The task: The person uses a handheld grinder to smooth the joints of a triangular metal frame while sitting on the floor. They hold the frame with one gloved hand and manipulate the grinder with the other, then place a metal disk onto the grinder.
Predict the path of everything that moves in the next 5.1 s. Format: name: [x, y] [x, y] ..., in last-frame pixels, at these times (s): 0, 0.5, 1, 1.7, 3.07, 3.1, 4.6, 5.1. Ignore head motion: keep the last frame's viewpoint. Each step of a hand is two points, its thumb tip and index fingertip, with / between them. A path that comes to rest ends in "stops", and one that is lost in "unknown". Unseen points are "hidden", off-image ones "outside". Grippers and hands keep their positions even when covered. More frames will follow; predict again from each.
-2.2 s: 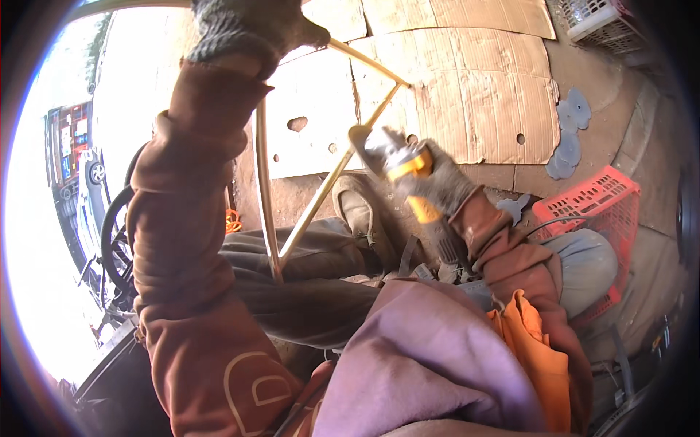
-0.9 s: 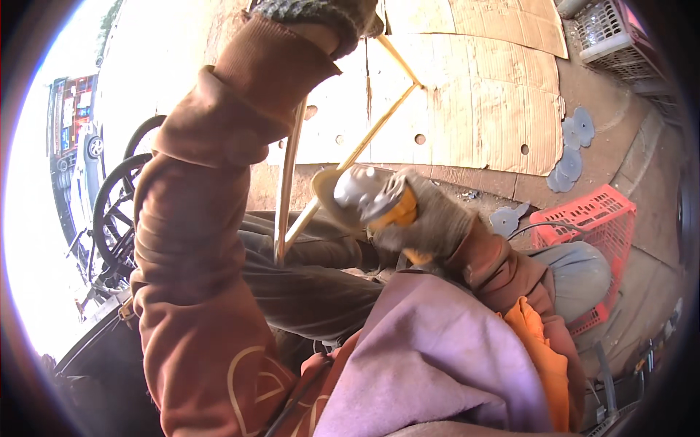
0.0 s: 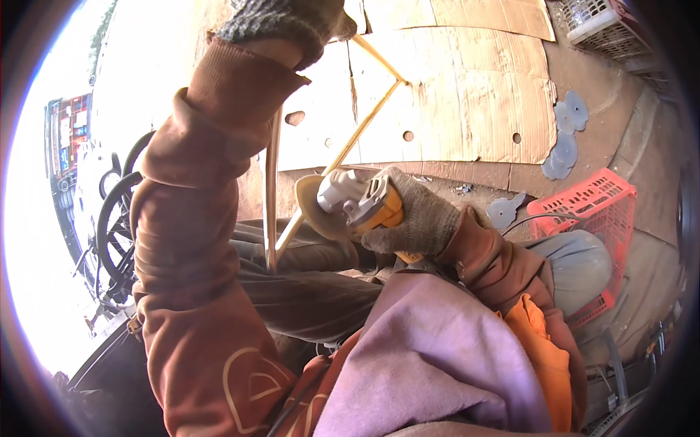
yellow angle grinder: [374, 208] [379, 205] [379, 205] [399, 187] [388, 195] [385, 204] [372, 196] [362, 205]
triangular gold metal tube frame: [345, 151] [350, 149] [349, 143] [361, 123] [308, 207] [306, 211] [313, 181] [313, 183]
left hand: [338, 20]/outside [339, 26]/outside [335, 25]/outside [324, 25]/outside [317, 5]/outside [317, 5]/outside outside outside
right hand: [371, 233]/[370, 187] [373, 230]/[372, 187] [373, 232]/[373, 188] [386, 202]/[396, 169] [371, 215]/[367, 171] [369, 226]/[368, 180] [382, 227]/[383, 168] [373, 242]/[372, 183]

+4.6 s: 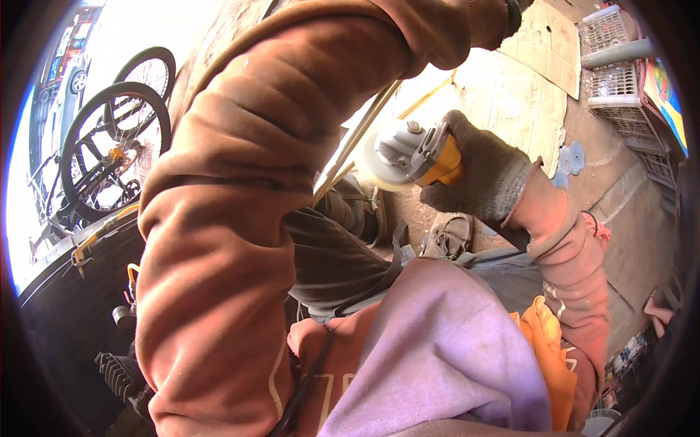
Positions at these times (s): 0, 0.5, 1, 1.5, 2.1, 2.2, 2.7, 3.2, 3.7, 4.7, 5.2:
yellow angle grinder: [432, 158] [427, 162] [435, 176] [426, 174] [430, 157] [434, 154] [444, 155] [435, 170] [435, 176] [479, 131] [471, 128]
triangular gold metal tube frame: [359, 131] [361, 132] [364, 130] [365, 128] [361, 132] [362, 133] [363, 130] [363, 131] [365, 129] [394, 130] [396, 129]
left hand: outside [497, 7]/outside [497, 11]/outside [500, 9]/outside [502, 10]/outside [502, 10]/outside [499, 8]/outside [499, 7]/outside [501, 10]/outside outside outside
right hand: [435, 190]/[447, 138] [429, 200]/[440, 146] [434, 214]/[443, 153] [423, 210]/[434, 152] [429, 195]/[433, 143] [427, 195]/[430, 142] [432, 192]/[438, 139] [440, 202]/[458, 151] [429, 211]/[445, 154] [467, 148]/[455, 111] [458, 155]/[449, 122]

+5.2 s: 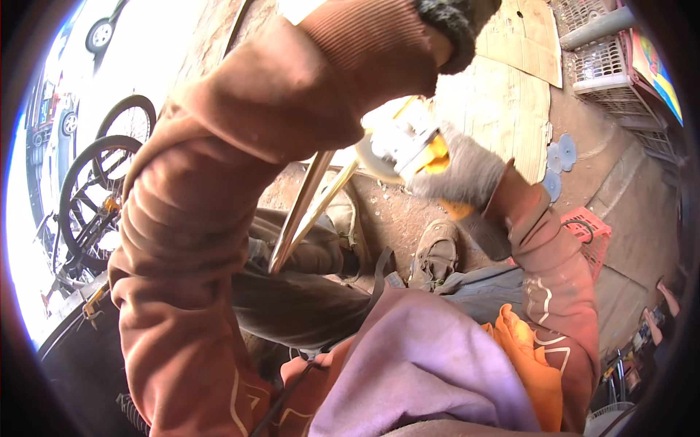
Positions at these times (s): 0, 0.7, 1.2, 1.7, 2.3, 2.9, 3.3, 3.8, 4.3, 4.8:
yellow angle grinder: [429, 158] [408, 178] [407, 176] [417, 165] [423, 154] [553, 175] [554, 175] [556, 179] [549, 180] [533, 175]
triangular gold metal tube frame: [337, 184] [395, 115] [415, 101] [426, 94] [434, 91] [370, 155] [349, 125] [353, 83] [356, 94] [377, 83]
left hand: outside [381, 15]/outside [372, 23]/outside [351, 29]/outside [369, 28]/outside [414, 10]/outside [349, 129]/[327, 99] [372, 29]/[366, 51] outside/[295, 15] [361, 33]/[368, 38]
right hand: [413, 195]/[405, 153] [408, 200]/[415, 157] [411, 193]/[417, 156] [417, 183]/[422, 152] [419, 166]/[419, 141] [548, 162]/[546, 132] [576, 141]/[559, 134] [577, 144]/[565, 135] [559, 145]/[556, 129] [530, 149]/[536, 132]

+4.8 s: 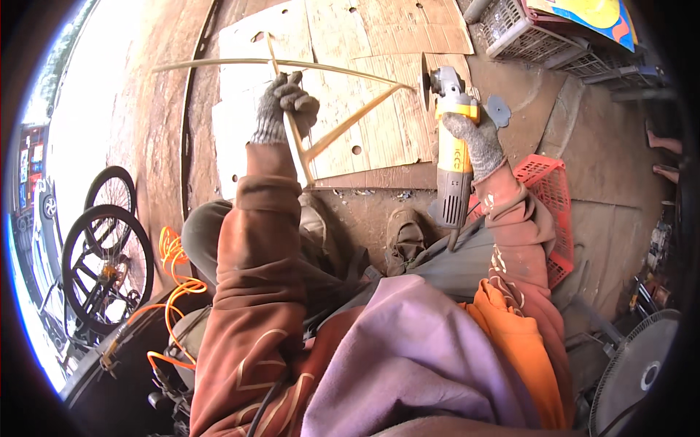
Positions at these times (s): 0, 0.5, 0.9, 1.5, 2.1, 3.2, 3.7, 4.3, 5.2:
yellow angle grinder: [455, 140] [434, 156] [400, 196] [383, 168] [377, 150] [342, 199] [346, 194] [364, 190] [422, 119]
triangular gold metal tube frame: [306, 109] [292, 102] [291, 107] [283, 115] [291, 126] [290, 123] [289, 118] [281, 108] [286, 106]
left hand: [285, 73]/[291, 76] [298, 98]/[312, 95] [281, 88]/[296, 86] [277, 105]/[294, 103] [283, 116]/[300, 112] [284, 119]/[300, 115] [285, 122]/[300, 122] [279, 128]/[300, 136] [282, 130]/[304, 137]
right hand: [443, 120]/[447, 104] [422, 138]/[429, 122] [385, 203]/[394, 171] [365, 174]/[365, 159] [355, 158]/[355, 151] [331, 216]/[348, 186] [337, 205]/[356, 181] [352, 202]/[374, 177] [398, 127]/[419, 117]

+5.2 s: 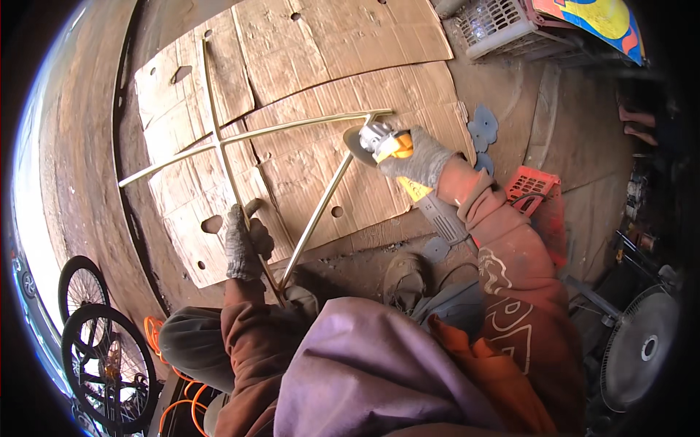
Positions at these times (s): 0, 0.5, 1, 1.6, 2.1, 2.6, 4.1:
yellow angle grinder: [400, 158] [399, 178] [368, 198] [372, 190] [414, 167] [391, 169] [380, 184]
right hand: [376, 180]/[393, 152] [380, 194]/[396, 170] [359, 218]/[384, 180] [361, 209]/[386, 172] [413, 193]/[416, 144] [391, 196]/[402, 154] [376, 208]/[389, 166]

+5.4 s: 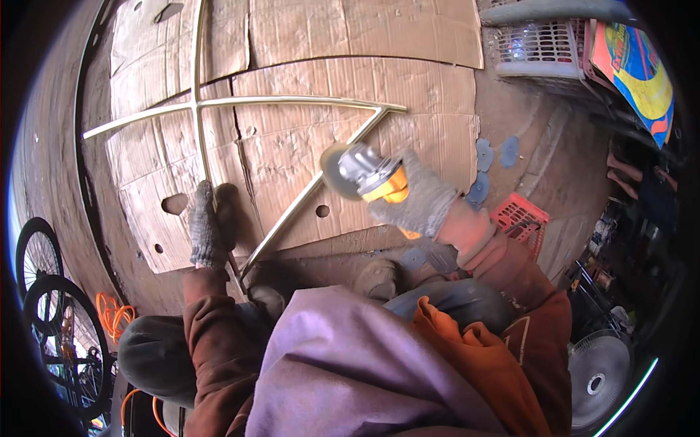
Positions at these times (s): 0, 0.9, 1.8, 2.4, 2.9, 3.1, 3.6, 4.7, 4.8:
yellow angle grinder: [386, 184] [393, 173] [404, 169] [560, 241] [507, 323] [488, 322] [414, 252] [344, 215] [346, 214]
triangular gold metal tube frame: [201, 142] [200, 142] [201, 141] [205, 137] [307, 146] stops
left hand: [204, 184]/[226, 193] [204, 183]/[225, 191] [206, 180]/[224, 191] [266, 150]/[269, 160] [442, 281]/[426, 208] [461, 355]/[461, 286] [414, 232]/[425, 231] [361, 193]/[375, 178] [365, 194]/[380, 179]
right hand: [375, 209]/[398, 165] [377, 196]/[401, 153] [383, 191]/[403, 154] [597, 255]/[590, 213] [567, 291]/[542, 295] [551, 280]/[513, 302] [465, 179]/[415, 148] [404, 122]/[387, 111] [405, 121]/[387, 110]

